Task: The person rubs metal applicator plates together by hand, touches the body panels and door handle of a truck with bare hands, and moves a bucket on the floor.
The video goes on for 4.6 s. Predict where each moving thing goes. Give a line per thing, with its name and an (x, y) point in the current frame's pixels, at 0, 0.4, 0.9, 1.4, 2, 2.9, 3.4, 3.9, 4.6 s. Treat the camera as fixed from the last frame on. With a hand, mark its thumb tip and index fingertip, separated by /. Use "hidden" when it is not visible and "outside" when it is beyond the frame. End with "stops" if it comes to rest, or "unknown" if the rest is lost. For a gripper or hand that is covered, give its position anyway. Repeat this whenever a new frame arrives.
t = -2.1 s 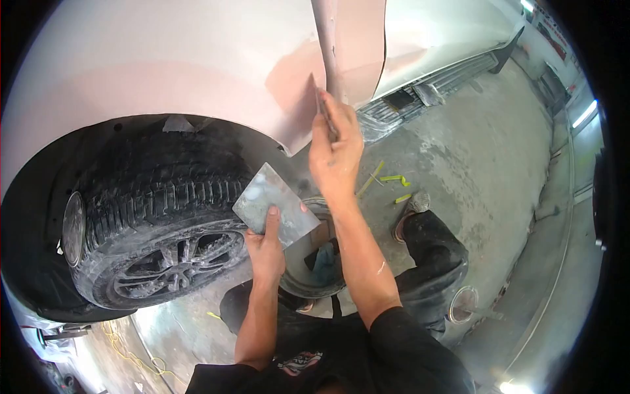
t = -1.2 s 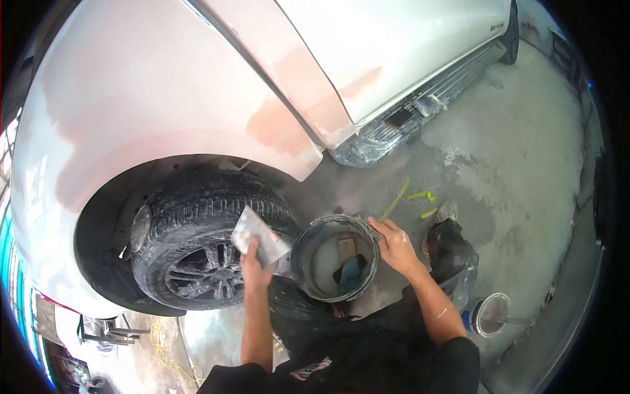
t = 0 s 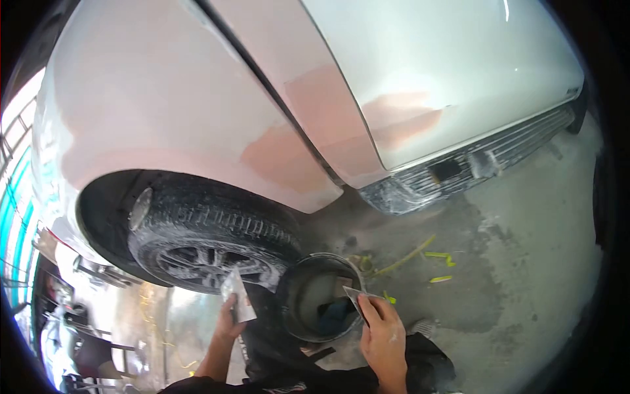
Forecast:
shiny steel applicator plate: (238, 295) (241, 291) (247, 285) (250, 284) (253, 276) (212, 256) (240, 297) (240, 294) (295, 244)
darker steel applicator plate: (361, 302) (345, 307) (374, 292) (380, 276) (388, 280) (314, 248) (323, 148) (349, 188) (389, 243)
left hand: (232, 293)/(239, 292) (235, 290)/(244, 287) (241, 283)/(249, 284) (243, 280)/(252, 282) (247, 276)/(252, 273) (209, 259)/(211, 249) (235, 295)/(239, 291) (236, 294)/(239, 291) (276, 246)/(291, 235)
right hand: (370, 324)/(362, 297) (361, 322)/(350, 301) (390, 300)/(378, 287) (397, 284)/(385, 275) (395, 295)/(391, 273) (327, 260)/(321, 241) (335, 158)/(325, 143) (353, 190)/(352, 179) (400, 262)/(395, 237)

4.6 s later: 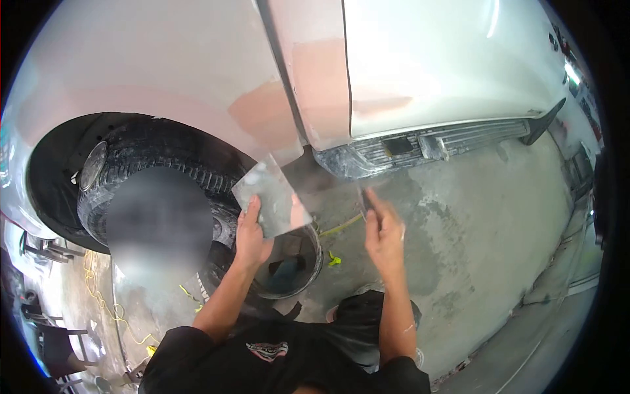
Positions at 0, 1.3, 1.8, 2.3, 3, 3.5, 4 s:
shiny steel applicator plate: (271, 198) (373, 201) (412, 207) (430, 220) (425, 222) (425, 224) (421, 227)
darker steel applicator plate: (363, 200) (372, 254) (402, 242) (412, 243) (410, 239) (408, 242) (407, 244)
left hand: (253, 199)/(265, 189) (354, 214)/(360, 207) (314, 246)/(336, 246) outside outside outside outside
right hand: (372, 217)/(369, 195) (378, 259)/(372, 243) (406, 245)/(404, 236) (416, 252)/(415, 245) (412, 249)/(412, 240) stops

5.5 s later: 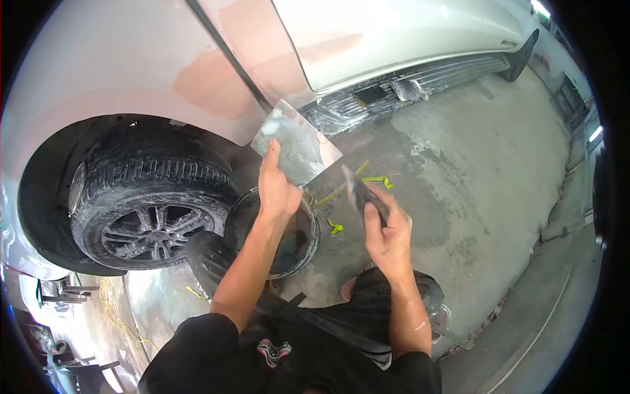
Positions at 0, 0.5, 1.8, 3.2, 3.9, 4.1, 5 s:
shiny steel applicator plate: (295, 144) (324, 140) (351, 202) (383, 178) (319, 182) (342, 185) (340, 186)
darker steel applicator plate: (364, 197) (335, 188) (379, 170) (382, 203) (370, 182) (333, 198) (377, 202)
left hand: (273, 139)/(291, 128) (307, 139)/(325, 144) (346, 215)/(351, 198) (372, 192)/(377, 182) (316, 180)/(324, 183) (338, 201)/(341, 205) (329, 180)/(335, 172)
right hand: (367, 210)/(366, 184) (342, 213)/(336, 187) (400, 156)/(392, 153) (383, 182)/(367, 174) (369, 203)/(370, 187) (340, 215)/(339, 194) (392, 188)/(386, 196)

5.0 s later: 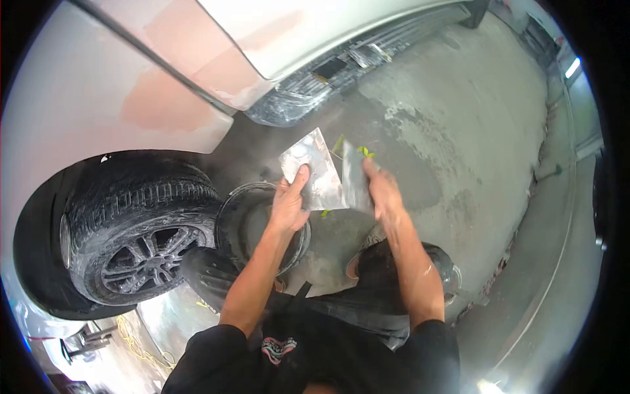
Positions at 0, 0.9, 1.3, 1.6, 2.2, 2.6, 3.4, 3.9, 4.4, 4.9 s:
shiny steel applicator plate: (314, 172) (292, 172) (295, 186) (296, 202) (310, 175) (315, 208) (327, 186) (303, 188) (335, 173) (286, 178)
darker steel applicator plate: (357, 178) (305, 180) (308, 179) (306, 182) (318, 181) (345, 158) (355, 179) (371, 164) (353, 201) (341, 164)
left hand: (301, 169)/(305, 158) (282, 171)/(288, 182) (289, 188)/(292, 192) (293, 201)/(295, 206) (309, 191)/(310, 186) (304, 216)/(305, 205) (328, 196)/(325, 183) (295, 204)/(290, 188) (328, 181)/(323, 172) (280, 185)/(293, 183)
right hand: (370, 160)/(366, 170) (324, 202)/(315, 181) (323, 196)/(317, 175) (321, 193)/(314, 177) (331, 200)/(326, 180) (349, 166)/(351, 156) (366, 168)/(369, 175) (389, 147)/(380, 150) (348, 174)/(330, 181) (350, 177)/(355, 167)

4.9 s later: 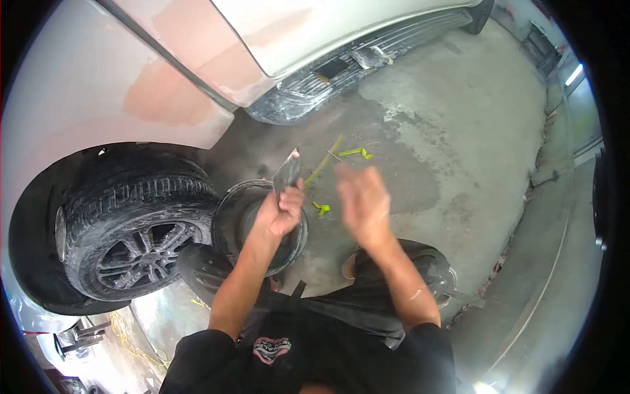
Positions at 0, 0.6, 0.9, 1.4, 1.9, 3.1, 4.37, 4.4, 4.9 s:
shiny steel applicator plate: (286, 175) (280, 182) (279, 190) (280, 171) (279, 191) (324, 207) (283, 147) (284, 149) (304, 202)
darker steel applicator plate: (343, 163) (358, 176) (374, 185) (291, 196) (329, 172) (365, 169) (332, 218) (335, 214) (347, 171)
left hand: (280, 182)/(293, 180) (269, 176)/(271, 168) (268, 184)/(271, 178) (263, 174)/(279, 184) (257, 186)/(274, 181) (329, 211)/(325, 200) (285, 154)/(287, 157) (281, 153)/(284, 153) (305, 194)/(316, 203)
right hand: (352, 176)/(356, 166) (369, 160)/(360, 160) (376, 167)/(384, 170) (307, 212)/(294, 192) (336, 191)/(328, 163) (390, 148)/(381, 149) (327, 191)/(322, 190) (329, 190)/(324, 187) (346, 179)/(345, 173)

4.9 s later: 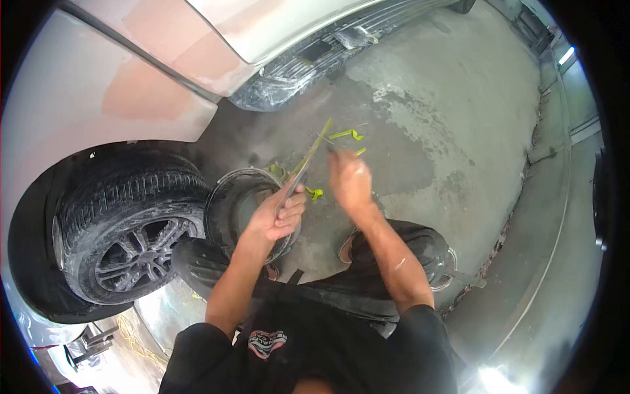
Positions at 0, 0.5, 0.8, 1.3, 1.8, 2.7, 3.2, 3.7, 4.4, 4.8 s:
shiny steel applicator plate: (289, 187) (276, 172) (279, 191) (272, 171) (252, 197) (259, 210) (244, 185) (261, 210) (284, 231) (273, 242)
darker steel applicator plate: (334, 152) (307, 169) (352, 147) (340, 175) (337, 172) (301, 214) (318, 248) (332, 201) (352, 229) (360, 234)
left hand: (290, 178)/(302, 187) (271, 162)/(268, 163) (274, 177)/(271, 172) (261, 159)/(269, 163) (262, 202)/(272, 202) (259, 213)/(254, 209) (236, 188)/(241, 183) (265, 214)/(274, 219) (271, 240)/(265, 219) (276, 239)/(269, 232)
right hand: (333, 160)/(332, 155) (321, 181)/(309, 166) (356, 136)/(357, 133) (343, 162)/(344, 159) (338, 179)/(337, 170) (295, 214)/(305, 207) (322, 228)/(325, 223) (343, 191)/(337, 187) (365, 215)/(361, 225) (385, 213)/(369, 216)

